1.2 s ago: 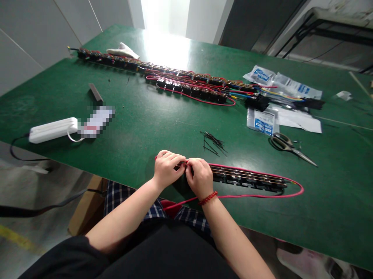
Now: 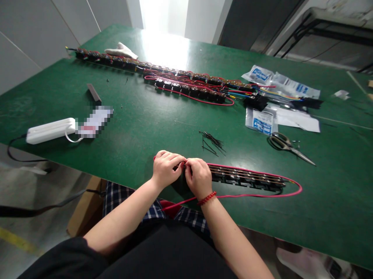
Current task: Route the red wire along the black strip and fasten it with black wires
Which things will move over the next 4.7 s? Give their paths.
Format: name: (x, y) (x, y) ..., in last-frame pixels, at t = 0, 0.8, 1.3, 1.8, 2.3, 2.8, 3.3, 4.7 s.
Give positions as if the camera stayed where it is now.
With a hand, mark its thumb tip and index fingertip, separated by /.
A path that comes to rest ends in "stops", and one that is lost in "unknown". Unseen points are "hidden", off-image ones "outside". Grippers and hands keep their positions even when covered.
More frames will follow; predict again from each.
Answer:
right hand: (188, 165)/(185, 165) (186, 166)/(184, 164) (187, 165)/(184, 164) (188, 165)/(184, 164) (189, 165)/(185, 163) (188, 165)/(185, 163) (187, 160)/(184, 160) (190, 155)/(189, 157)

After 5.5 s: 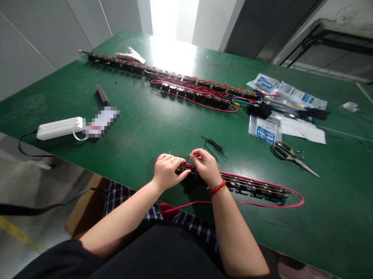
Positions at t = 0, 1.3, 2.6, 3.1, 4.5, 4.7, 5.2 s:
short black strip with metal rails: (230, 183) (229, 183) (227, 182) (227, 183) (221, 181) stops
thin black tie wire: (189, 160) (185, 161) (184, 160) (184, 160) (186, 152) stops
left hand: (189, 170)/(185, 163) (190, 172)/(184, 163) (190, 171)/(183, 163) (190, 171)/(183, 163) (195, 182)/(194, 165) (195, 179)/(194, 163) (192, 174)/(189, 159)
right hand: (191, 155)/(191, 157) (186, 161)/(185, 159) (185, 157)/(185, 159) (186, 156)/(186, 158) (202, 178)/(210, 170) stops

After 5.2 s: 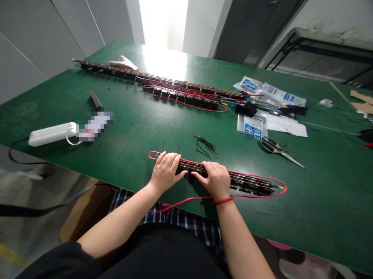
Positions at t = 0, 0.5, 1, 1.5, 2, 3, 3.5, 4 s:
thin black tie wire: hidden hidden (197, 146) (197, 144) (197, 145) (203, 159) (181, 176) (184, 177)
left hand: (185, 170)/(182, 157) (186, 171)/(182, 157) (187, 173)/(185, 159) (188, 173)/(186, 159) (188, 173)/(186, 159) (186, 173)/(185, 159) (183, 173)/(185, 158) (178, 184)/(179, 177)
right hand: (193, 172)/(201, 165) (193, 172)/(201, 165) (201, 165)/(202, 164) (201, 149)/(198, 149) (199, 149)/(196, 151) (206, 154)/(203, 151) (186, 179)/(180, 177) (186, 178)/(182, 177)

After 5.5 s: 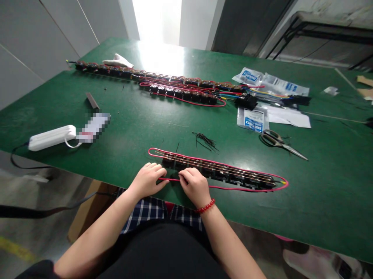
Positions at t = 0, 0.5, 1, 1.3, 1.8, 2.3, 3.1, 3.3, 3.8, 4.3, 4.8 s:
short black strip with metal rails: (214, 170) (214, 170) (213, 171) (203, 171) (199, 170) (197, 171) stops
long red wire: (247, 170) (247, 169) (244, 169) (235, 167) (233, 168) (235, 168) (248, 170) (251, 169) (257, 171) (263, 173) (242, 170)
thin black tie wire: (177, 148) (177, 148) (178, 147) (169, 150) (164, 150) stops
left hand: (168, 180)/(163, 177) (168, 181)/(163, 177) (170, 182)/(164, 175) (169, 182)/(165, 170) (169, 175)/(168, 157) stops
right hand: (181, 174)/(179, 176) (182, 174)/(179, 171) (187, 168)/(191, 156) (179, 168)/(182, 160) (189, 172)/(191, 159) (194, 173)/(197, 162) (210, 178)/(213, 166) (210, 177)/(214, 166) (220, 178)/(224, 167) (227, 179)/(233, 169) (232, 178)/(238, 169)

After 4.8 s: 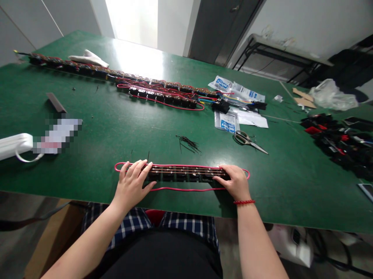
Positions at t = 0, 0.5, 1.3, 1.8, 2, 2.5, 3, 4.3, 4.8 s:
short black strip with metal rails: (181, 173) (181, 173) (182, 173) (182, 173) (182, 173) (183, 173) (185, 172) (154, 139) (157, 140)
long red wire: (221, 167) (222, 167) (225, 168) (221, 168) (220, 168) (234, 169) (232, 165) (174, 167) (204, 160)
thin black tie wire: (148, 156) (148, 156) (148, 156) (148, 156) (148, 156) (148, 156) (148, 156) (132, 114) (130, 116)
left hand: (152, 179)/(153, 163) (152, 180)/(152, 163) (152, 180)/(153, 163) (152, 179)/(152, 163) (152, 179)/(152, 163) (152, 179)/(152, 163) (154, 195)/(154, 186) (109, 165)/(109, 165) (124, 218)/(119, 227)
right hand: (214, 176)/(218, 167) (217, 177)/(223, 168) (221, 178)/(227, 167) (214, 176)/(219, 168) (214, 177)/(219, 167) (202, 176)/(205, 166) (242, 167)/(248, 163) (181, 158)/(185, 154) (168, 194)/(166, 197)

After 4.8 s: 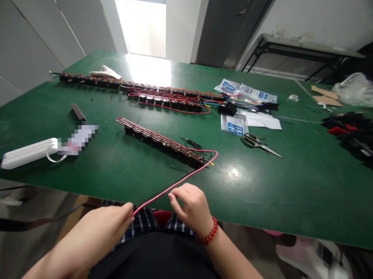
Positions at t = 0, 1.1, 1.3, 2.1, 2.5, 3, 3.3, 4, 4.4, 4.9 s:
long red wire: (207, 162) (221, 152) (221, 150) (219, 150) (220, 156) (223, 152) (220, 147) (214, 149) (215, 167) (216, 167)
left hand: (131, 214)/(126, 223) (241, 182)/(230, 192) (240, 188)/(229, 197) (232, 191)/(222, 200) (216, 157)/(216, 152) (215, 154)/(213, 153) (214, 149)/(212, 148) (210, 152)/(211, 152) (201, 166)/(215, 170) (212, 167)/(210, 167)
right hand: (171, 194)/(169, 197) (249, 225)/(244, 233) (252, 225)/(244, 231) (231, 204)/(227, 209) (249, 208)/(248, 219) (277, 199)/(278, 209) (265, 185)/(269, 185) (223, 156)/(216, 148) (227, 167)/(216, 168) (221, 168)/(218, 168)

